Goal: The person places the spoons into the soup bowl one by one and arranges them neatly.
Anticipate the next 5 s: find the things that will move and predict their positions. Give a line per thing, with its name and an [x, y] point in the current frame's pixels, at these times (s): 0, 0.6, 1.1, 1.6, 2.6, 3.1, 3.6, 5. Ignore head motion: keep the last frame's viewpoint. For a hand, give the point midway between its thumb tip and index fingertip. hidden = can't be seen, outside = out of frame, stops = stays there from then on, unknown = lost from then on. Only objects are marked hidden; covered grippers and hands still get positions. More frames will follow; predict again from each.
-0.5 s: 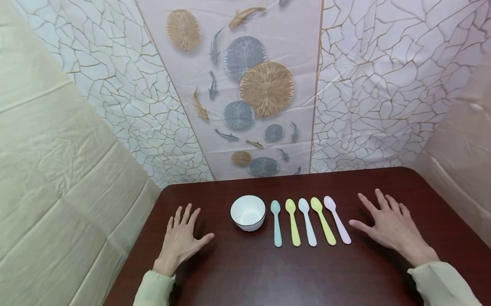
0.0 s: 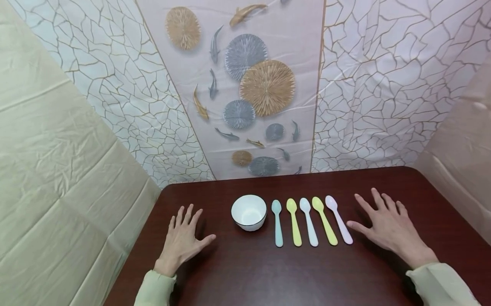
left hand: [213, 221] [215, 221] [215, 220] [217, 217] [231, 215] [239, 213] [245, 208] [254, 209]
right hand: [354, 207] [351, 209] [352, 210] [354, 212] [354, 218] [353, 222] [352, 224] [347, 231]

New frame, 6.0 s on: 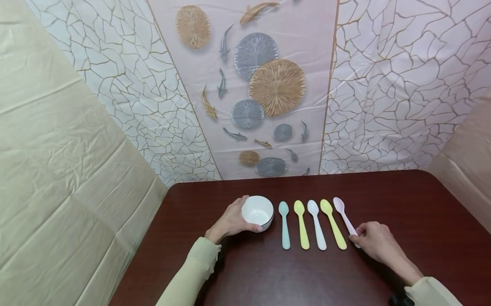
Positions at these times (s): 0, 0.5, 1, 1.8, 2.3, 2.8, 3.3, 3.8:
pink plastic spoon: [347, 221] [350, 219] [350, 220] [349, 213] [338, 213] [320, 213] [302, 218] [289, 224]
right hand: [356, 235] [358, 234] [360, 233] [362, 222] [355, 220] [339, 220] [322, 225] [307, 228]

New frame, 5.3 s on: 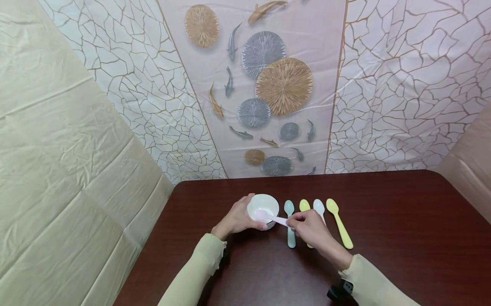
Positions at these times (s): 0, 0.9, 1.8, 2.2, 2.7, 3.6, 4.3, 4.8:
right hand: [291, 222] [283, 221] [281, 218] [281, 218] [283, 218] [291, 220] [303, 224] [314, 225]

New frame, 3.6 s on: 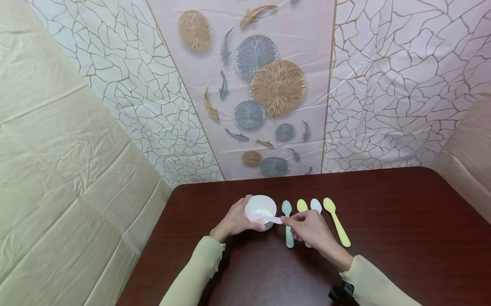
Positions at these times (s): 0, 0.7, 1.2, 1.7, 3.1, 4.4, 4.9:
right hand: [289, 220] [301, 224] [312, 225] [323, 226] [344, 229] [346, 232] [345, 233]

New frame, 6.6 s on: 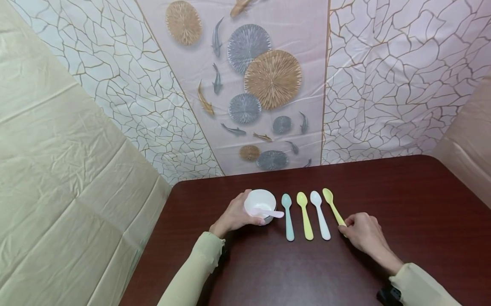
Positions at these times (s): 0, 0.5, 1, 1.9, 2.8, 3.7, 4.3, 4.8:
yellow plastic spoon: [336, 212] [336, 212] [337, 212] [337, 207] [335, 202] [322, 203] [312, 204] [302, 203]
right hand: [345, 226] [345, 227] [345, 225] [347, 218] [349, 210] [344, 206] [334, 206] [324, 202]

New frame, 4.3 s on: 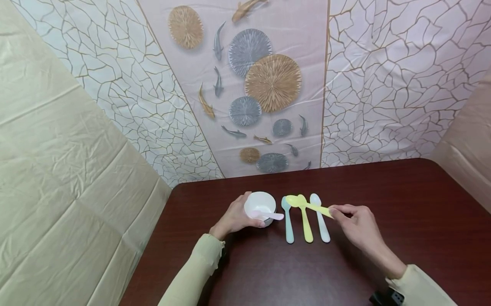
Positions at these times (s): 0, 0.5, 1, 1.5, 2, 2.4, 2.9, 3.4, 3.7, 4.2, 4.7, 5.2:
yellow plastic spoon: [311, 207] [302, 206] [295, 207] [283, 209] [276, 209] [272, 209] [270, 209] stops
right hand: [333, 208] [324, 204] [314, 204] [301, 206] [294, 206] [291, 205] [287, 206] [284, 205] [283, 206] [284, 205] [286, 207] [292, 210]

